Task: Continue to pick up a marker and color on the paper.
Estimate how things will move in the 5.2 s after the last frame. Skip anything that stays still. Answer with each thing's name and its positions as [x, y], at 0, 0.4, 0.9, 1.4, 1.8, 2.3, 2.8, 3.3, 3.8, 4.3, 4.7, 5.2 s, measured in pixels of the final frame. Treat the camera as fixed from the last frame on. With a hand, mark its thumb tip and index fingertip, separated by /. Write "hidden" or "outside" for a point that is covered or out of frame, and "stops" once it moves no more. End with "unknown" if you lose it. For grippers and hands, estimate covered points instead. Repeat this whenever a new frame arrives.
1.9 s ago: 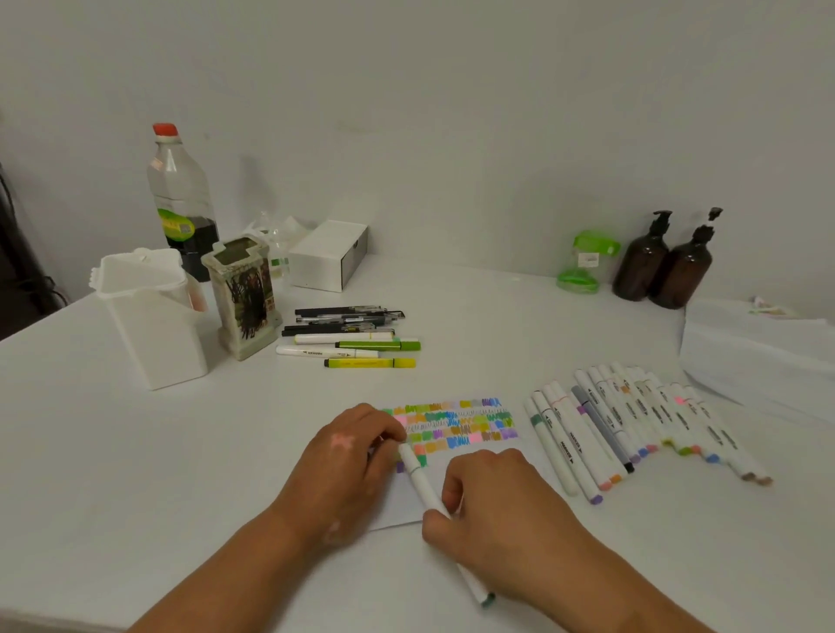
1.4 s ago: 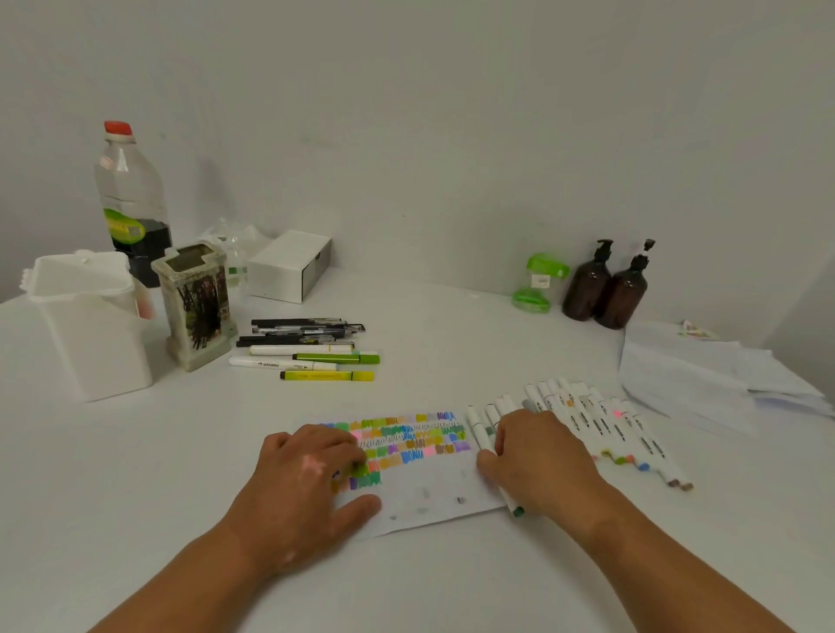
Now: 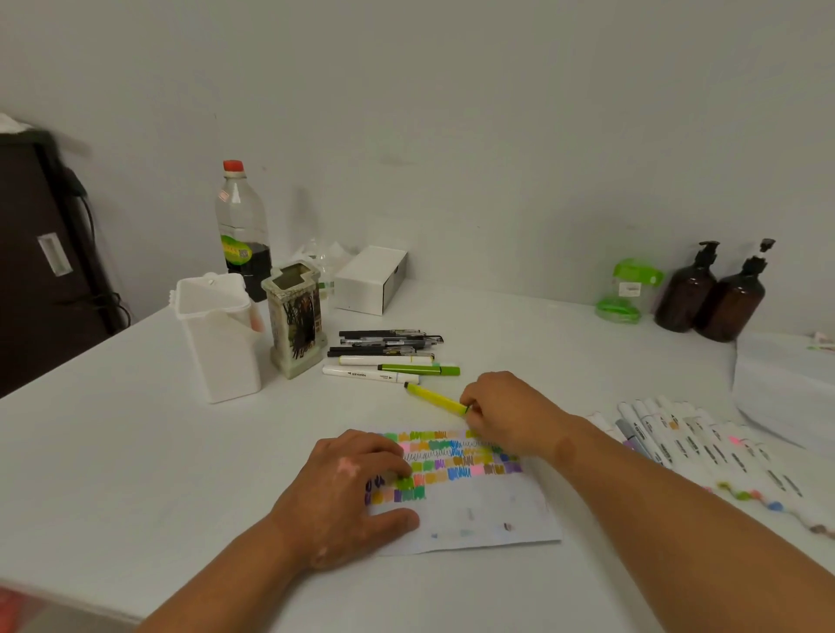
yellow marker: [444, 402] [522, 419] [506, 440] [497, 450] [527, 444] [494, 469] [496, 471] [498, 468] [534, 437] [537, 430] [510, 439] [500, 445]
left hand: [423, 517]/[417, 468] [442, 518]/[437, 471] [446, 455]/[452, 444] [464, 454]/[461, 468] [464, 507]/[445, 456] [467, 537]/[447, 464] [466, 538]/[445, 464] [467, 537]/[445, 463] [379, 432]/[406, 416] [417, 446]/[430, 429] [429, 455]/[443, 441] [430, 455]/[441, 446]
right hand: [472, 404]/[467, 411] [482, 448]/[482, 441] [484, 448]/[477, 440] [462, 461]/[463, 452] [495, 457]/[482, 456] [460, 486]/[454, 484] [463, 490]/[459, 492] [464, 485]/[463, 489] [487, 452]/[498, 457] [503, 440]/[497, 437] [489, 450]/[479, 441] [478, 450]/[470, 443]

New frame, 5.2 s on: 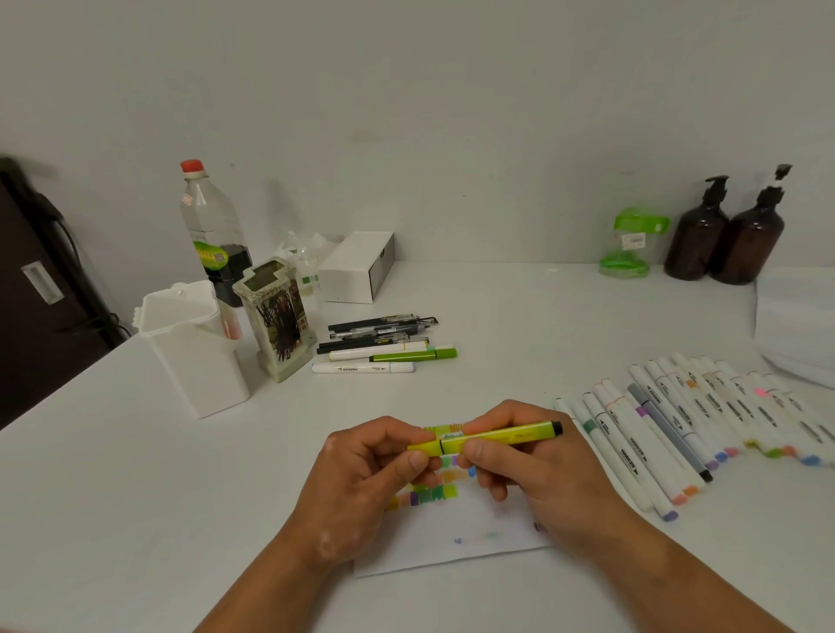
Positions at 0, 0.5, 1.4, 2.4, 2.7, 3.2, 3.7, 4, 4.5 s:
yellow marker: [485, 440] [458, 442] [587, 474] hidden hidden [586, 473] stops
white marker with blue end: [364, 367] [364, 367] [364, 367] [386, 368] [475, 382] [505, 430] [499, 444] stops
left hand: [421, 452]/[433, 440] [405, 436]/[416, 424] [444, 530]/[423, 472] [406, 511]/[399, 456] [415, 521]/[408, 463] [450, 461]/[453, 449] [452, 452]/[461, 457] [451, 463]/[446, 462] [433, 519]/[417, 454]
right hand: [469, 443]/[462, 435] [474, 450]/[472, 440] [554, 426]/[576, 436] [420, 381]/[420, 388] [456, 440]/[454, 426] [449, 473]/[452, 451] [455, 456]/[458, 443] [444, 464]/[453, 457] [452, 466]/[448, 467]

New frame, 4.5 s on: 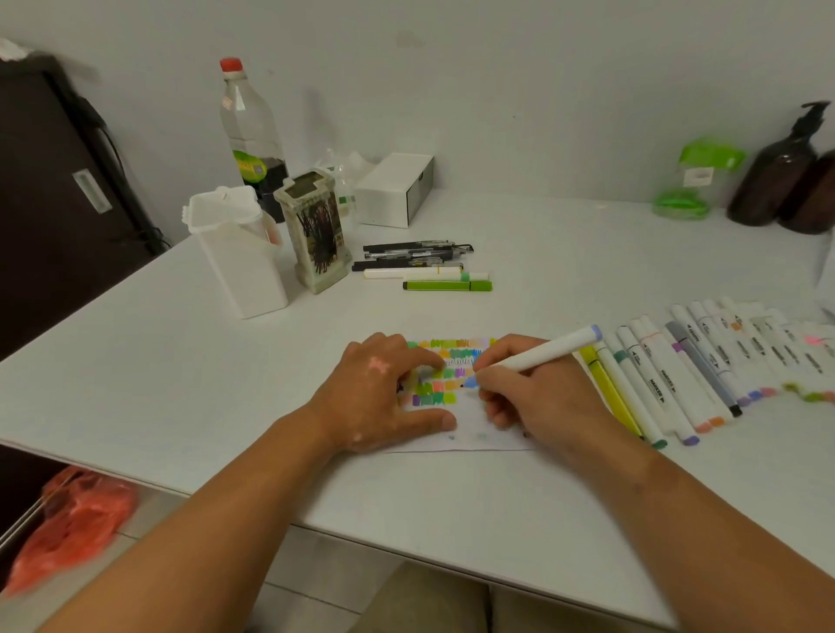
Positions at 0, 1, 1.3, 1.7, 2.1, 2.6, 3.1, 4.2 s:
white marker with blue end: [532, 358] [518, 362] [521, 359] [540, 348] [548, 335] [513, 343] [499, 346] [564, 361]
left hand: [458, 418]/[446, 365] [454, 415]/[445, 370] [454, 416]/[445, 370] [448, 401]/[439, 356] [402, 343]/[400, 323] [423, 367]/[435, 350] [433, 373]/[434, 353] [410, 348]/[410, 334]
right hand: [480, 375]/[477, 374] [475, 384]/[471, 380] [476, 385]/[475, 383] [488, 368]/[487, 366] [501, 343]/[492, 341] [483, 354]/[482, 344] [461, 357]/[468, 352] [564, 365]/[572, 366]

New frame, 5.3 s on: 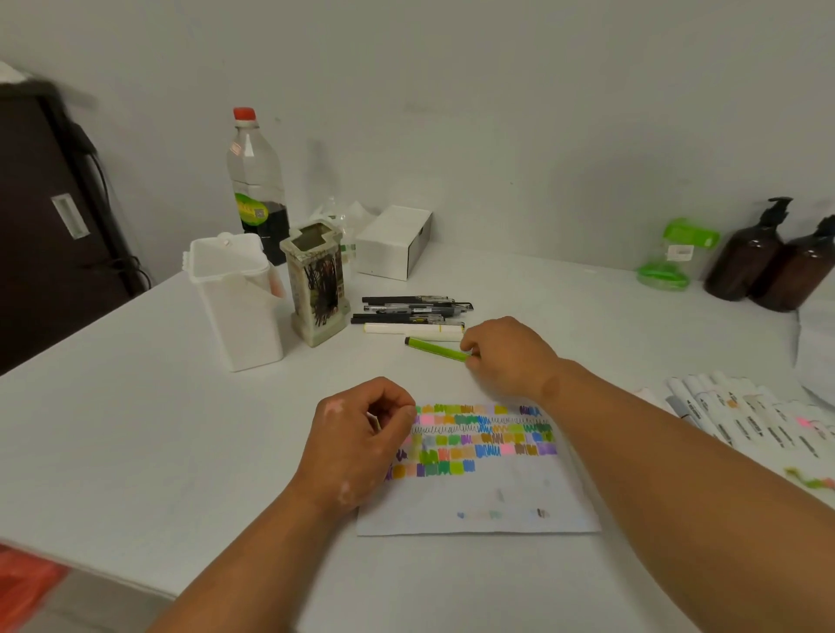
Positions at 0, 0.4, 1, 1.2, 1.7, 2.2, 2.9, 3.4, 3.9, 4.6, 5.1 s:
green marker: [445, 351] [507, 364] [482, 433] [486, 436] [545, 420] [531, 441] [531, 439] [535, 440] [571, 412] [525, 431] [504, 435]
left hand: [411, 407]/[415, 411] [423, 423]/[426, 428] [446, 446]/[457, 428] [456, 443]/[467, 426] [479, 495]/[458, 421] [479, 509]/[453, 438] [479, 508]/[453, 439] [481, 509]/[455, 441] [399, 419]/[421, 405] [440, 441]/[454, 420] [442, 446]/[449, 420]
right hand: [471, 351]/[462, 347] [483, 389]/[485, 377] [466, 444]/[469, 428] [454, 448]/[462, 430] [504, 413]/[503, 425] [492, 459]/[483, 449] [491, 455]/[489, 458] [493, 451]/[497, 462] [518, 418]/[528, 416] [498, 423]/[492, 429] [478, 430]/[472, 430]

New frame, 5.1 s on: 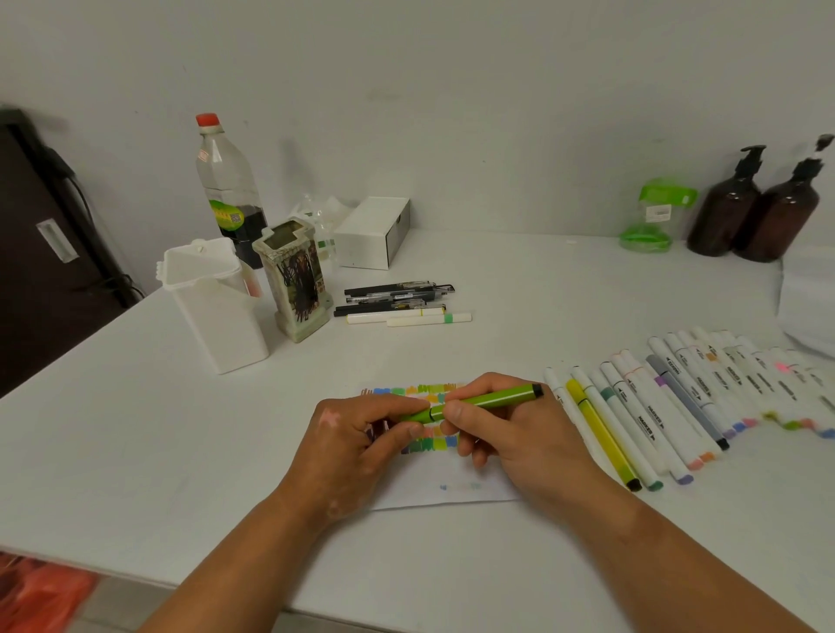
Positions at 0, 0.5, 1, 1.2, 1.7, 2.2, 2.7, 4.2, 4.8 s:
green marker: [470, 405] [476, 400] [457, 430] [509, 416] [564, 430] [567, 426] stops
white marker with mint band: [429, 318] [429, 318] [429, 318] [429, 318] [429, 318] [429, 318] [445, 333] [498, 393] [497, 409]
left hand: [418, 423]/[425, 398] [421, 415]/[430, 397] [419, 416]/[427, 395] [427, 426]/[413, 410] [424, 431]/[403, 414] [433, 435]/[410, 409] [430, 438]/[410, 413] [473, 404]/[466, 418] [456, 466]/[440, 407]
right hand: [450, 404]/[444, 404] [446, 395]/[448, 406] [468, 439]/[479, 433] [520, 423]/[532, 425] [540, 386]/[555, 385] [463, 320]/[459, 313] [475, 340]/[474, 338] [465, 401]/[470, 399] [468, 424]/[465, 425]

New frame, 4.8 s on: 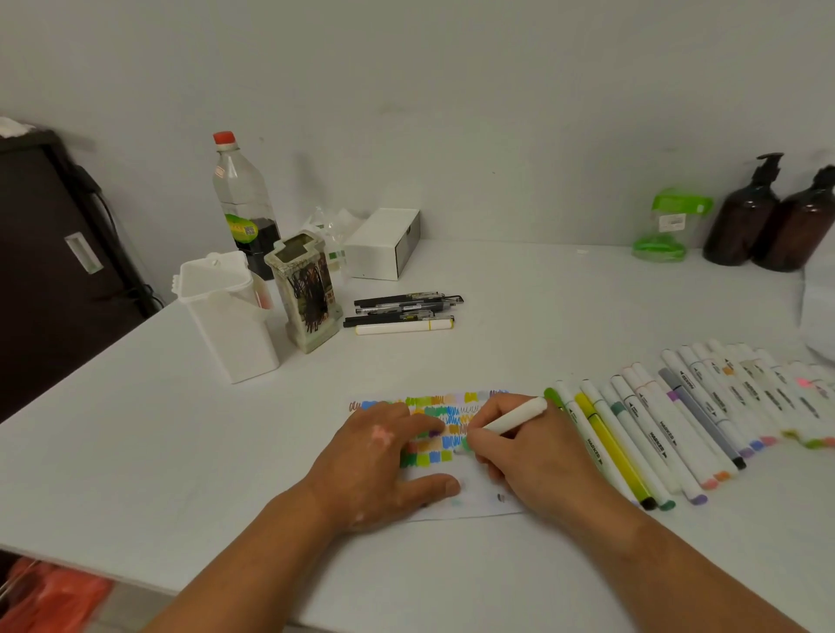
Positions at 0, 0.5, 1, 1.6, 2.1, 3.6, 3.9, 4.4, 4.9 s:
white marker with mint band: [502, 423] [501, 424] [505, 422] [527, 401] [519, 399] [467, 424] [473, 427] hidden hidden
left hand: [461, 480]/[447, 419] [462, 482]/[445, 421] [460, 482]/[444, 421] [420, 435]/[417, 411] [405, 411]/[407, 401] [417, 419]/[434, 411] [403, 403]/[414, 382] [400, 408]/[410, 411] [407, 410]/[413, 415]
right hand: [474, 438]/[471, 438] [473, 437]/[471, 436] [476, 432]/[477, 435] [489, 406]/[492, 412] [480, 400]/[483, 403] [468, 426]/[463, 418] [476, 433]/[483, 433] [530, 403]/[547, 409] [430, 330]/[422, 325]

